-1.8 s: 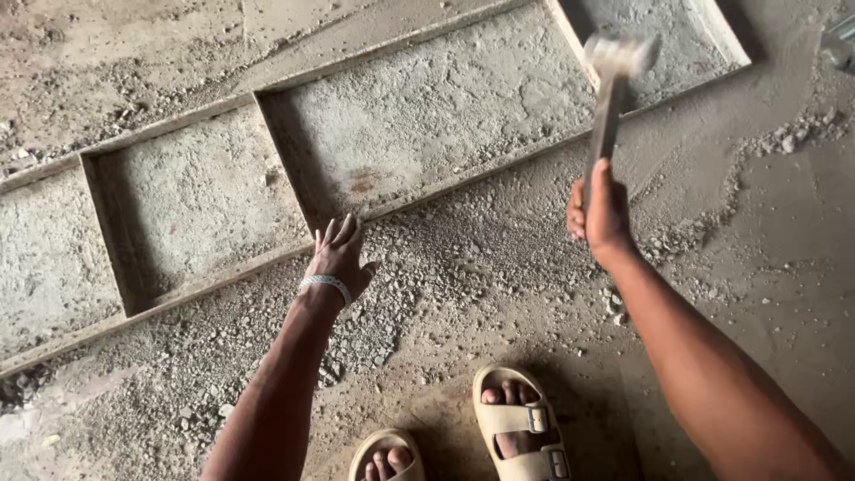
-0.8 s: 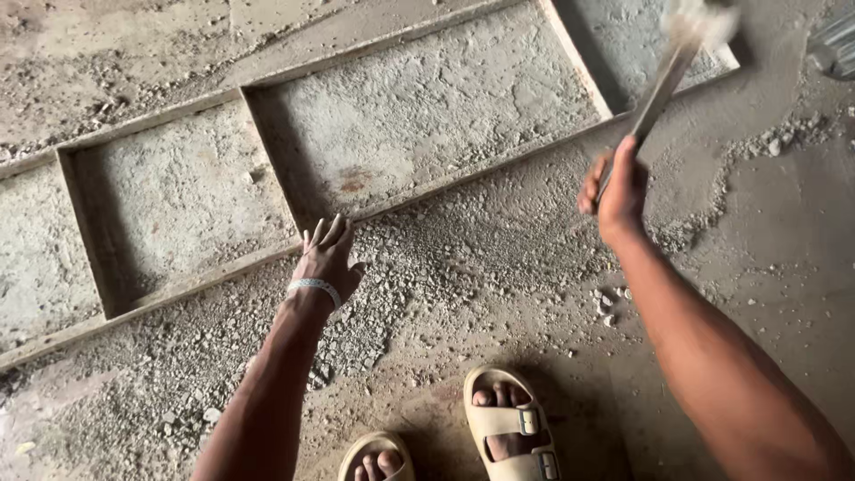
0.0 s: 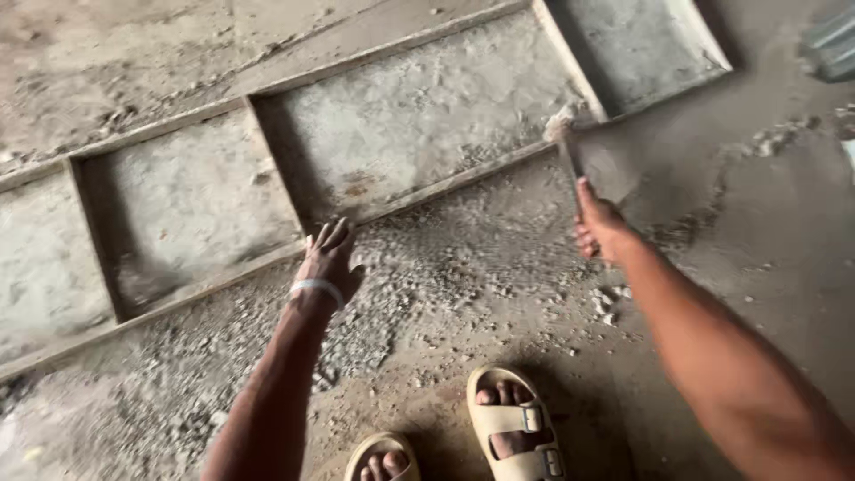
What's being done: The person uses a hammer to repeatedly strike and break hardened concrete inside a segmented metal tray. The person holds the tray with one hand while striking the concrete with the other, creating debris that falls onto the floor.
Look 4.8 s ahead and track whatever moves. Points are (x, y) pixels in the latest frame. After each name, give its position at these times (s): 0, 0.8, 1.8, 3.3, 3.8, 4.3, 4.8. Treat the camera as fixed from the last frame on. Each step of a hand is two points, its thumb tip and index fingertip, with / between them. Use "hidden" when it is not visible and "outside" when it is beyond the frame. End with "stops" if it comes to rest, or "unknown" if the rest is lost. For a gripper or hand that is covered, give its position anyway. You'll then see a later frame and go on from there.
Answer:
hammer with dark handle: (570, 158) (604, 128) (613, 170) (669, 148) (812, 83) (829, 37) (714, 122)
long segmented metal tray: (355, 154) (355, 154) (363, 166) (377, 174) (378, 160) (369, 157) (371, 154)
left hand: (367, 268)/(353, 222) (363, 266)/(348, 221) (338, 255)/(346, 263) (371, 251)/(360, 254) (379, 248)/(365, 254) (379, 248)/(359, 259) (377, 241)/(357, 253)
right hand: (590, 170)/(583, 214) (606, 162)/(607, 204) (598, 209)/(608, 241) (684, 177)/(687, 219) (765, 143)/(738, 185) (796, 101)/(753, 147) (724, 153)/(707, 195)

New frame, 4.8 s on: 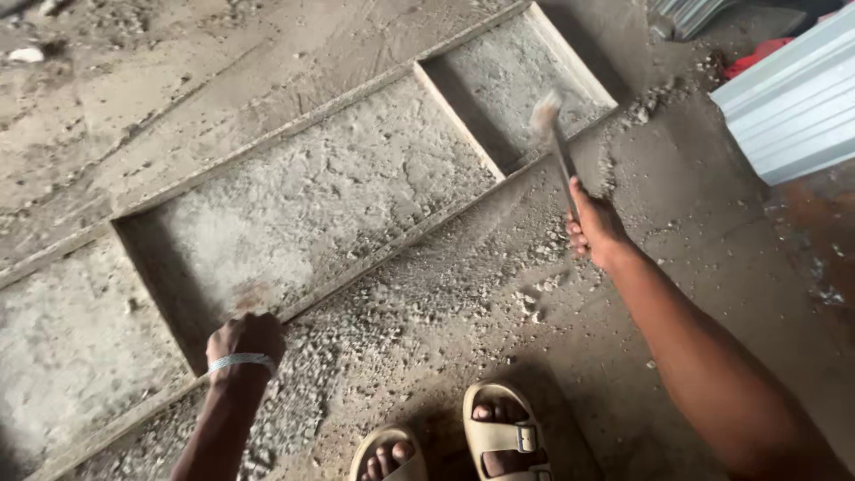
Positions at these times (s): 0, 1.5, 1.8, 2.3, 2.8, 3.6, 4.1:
hammer with dark handle: (561, 150) (571, 148) (566, 167) (620, 97) (509, 168) (607, 117) (535, 204)
long segmented metal tray: (243, 254) (244, 266) (245, 263) (237, 269) stops
right hand: (576, 176)/(574, 213) (549, 220)/(560, 229) (537, 225)/(546, 234) (561, 187)/(567, 196) (534, 226)/(544, 229) (553, 203)/(566, 208) (537, 261)/(545, 263)

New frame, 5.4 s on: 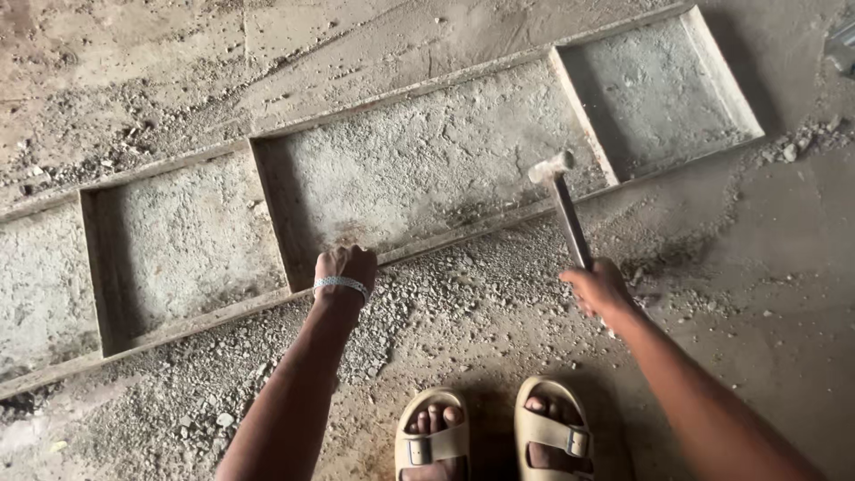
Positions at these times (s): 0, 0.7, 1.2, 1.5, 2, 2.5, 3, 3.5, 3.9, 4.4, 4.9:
hammer with dark handle: (565, 210) (530, 191) (547, 126) (511, 158) (481, 154) (502, 68) (481, 55) (433, 98) outside (481, 22) (486, 65)
long segmented metal tray: (350, 194) (342, 197) (343, 195) (339, 196) (347, 189) (350, 191) (344, 189) (340, 195) (339, 195) (341, 195) (332, 191)
left hand: (368, 268)/(361, 267) (369, 266)/(363, 264) (367, 274)/(357, 277) (368, 269)/(363, 272) (369, 276)/(363, 276) (371, 278)/(361, 278) (370, 282)/(366, 283) (368, 277)/(364, 282) (367, 279)/(360, 284) (368, 281)/(359, 285) (364, 274)/(358, 277)
right hand: (563, 276)/(575, 283) (546, 229)/(553, 251) (542, 185)/(539, 201) (536, 210)/(545, 240) (505, 194)/(518, 218) (487, 140)/(492, 160) (498, 117)/(498, 141) (451, 136)/(468, 160) (455, 41)/(457, 51) (489, 78)/(495, 97) (504, 115)/(520, 119)

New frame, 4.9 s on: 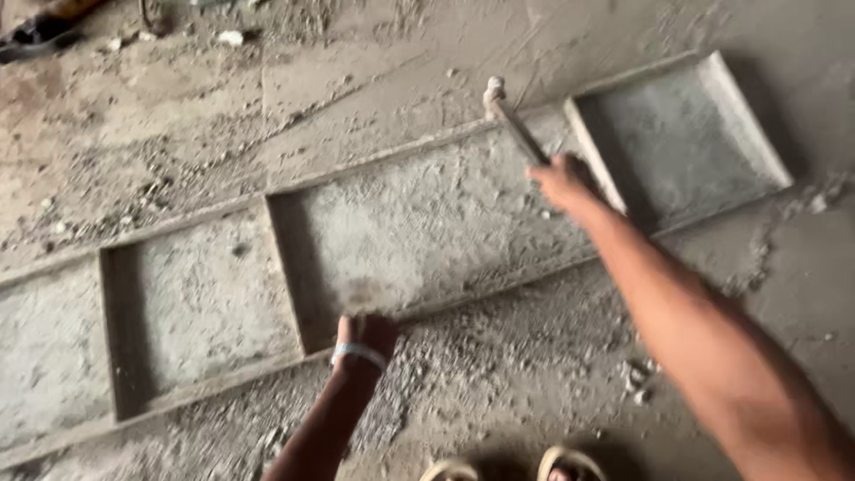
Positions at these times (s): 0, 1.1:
hammer with dark handle: (514, 127) (645, 37)
right hand: (533, 175)/(550, 179) (601, 91)/(607, 82)

